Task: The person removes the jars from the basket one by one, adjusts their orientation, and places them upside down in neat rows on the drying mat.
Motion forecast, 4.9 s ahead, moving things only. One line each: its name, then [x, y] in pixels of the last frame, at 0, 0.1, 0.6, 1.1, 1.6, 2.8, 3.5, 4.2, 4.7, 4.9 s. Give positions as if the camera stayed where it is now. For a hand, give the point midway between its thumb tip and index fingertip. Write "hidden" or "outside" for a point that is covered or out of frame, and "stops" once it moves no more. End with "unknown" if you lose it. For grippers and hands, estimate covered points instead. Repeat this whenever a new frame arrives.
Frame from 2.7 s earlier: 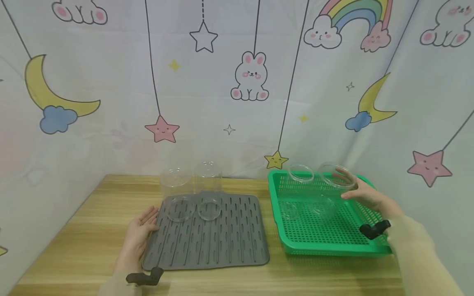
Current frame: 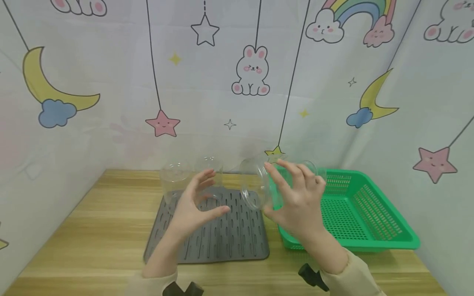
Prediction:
wide clear plastic jar: [279, 186] [274, 187] [266, 193] [263, 195] [259, 193] [243, 192] [245, 189] [256, 181] [251, 182] [248, 182]
left hand: [217, 186] [223, 187] [233, 191] [232, 193] [227, 192] [209, 188] [207, 189] [159, 181] [143, 187] [146, 190]
right hand: [264, 183] [258, 187] [237, 202] [238, 203] [236, 208] [268, 190] [267, 184] [268, 174] [258, 170] [253, 170]

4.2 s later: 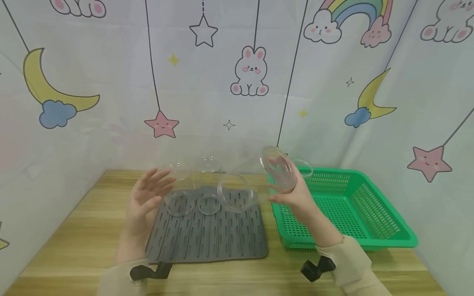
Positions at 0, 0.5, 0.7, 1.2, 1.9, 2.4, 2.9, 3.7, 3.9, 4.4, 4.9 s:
wide clear plastic jar: [255, 180] [250, 181] [247, 181] [244, 183] [242, 187] stops
left hand: [159, 181] [143, 186] [146, 190] [149, 200] [153, 204] [152, 208] stops
right hand: [267, 174] [257, 170] [252, 169] [247, 172] [243, 176] [242, 178] [244, 177] [277, 159] [298, 154] [303, 166] [297, 171]

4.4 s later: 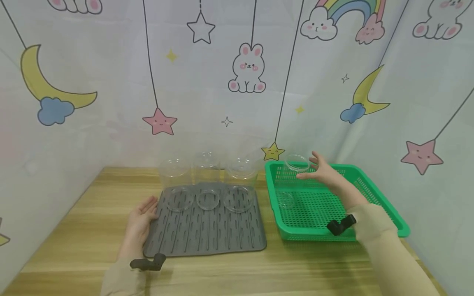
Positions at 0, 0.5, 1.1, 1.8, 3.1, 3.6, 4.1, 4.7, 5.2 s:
slim clear plastic jar: [291, 182] [291, 182] [291, 182] [293, 181] [301, 161] [280, 167] [261, 180] [243, 198] [243, 198]
right hand: [300, 162] [294, 167] [288, 173] [289, 172] [292, 154] [269, 161] [241, 179] [219, 196] [220, 198]

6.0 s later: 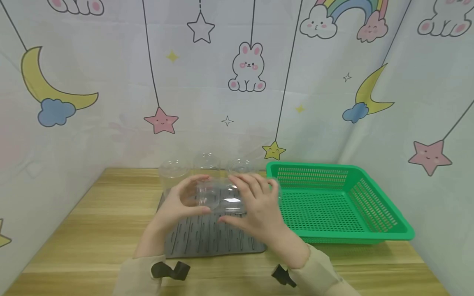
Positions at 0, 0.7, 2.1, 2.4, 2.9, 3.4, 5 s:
slim clear plastic jar: [238, 195] [229, 182] [229, 183] [226, 187] [217, 191] [200, 195] [164, 213]
left hand: [206, 191] [195, 183] [195, 185] [174, 179] [151, 183] [153, 194] [153, 203]
right hand: [222, 199] [269, 176] [249, 178] [244, 178] [233, 178] [208, 182] [160, 198]

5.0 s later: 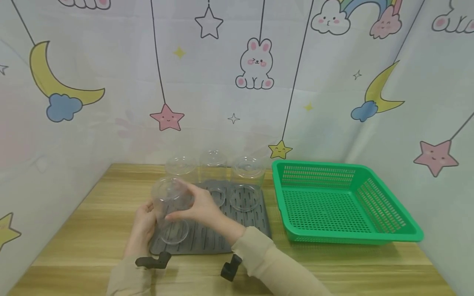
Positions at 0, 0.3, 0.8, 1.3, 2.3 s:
right hand: [168, 195] [166, 195] [164, 195] [165, 196] [193, 188]

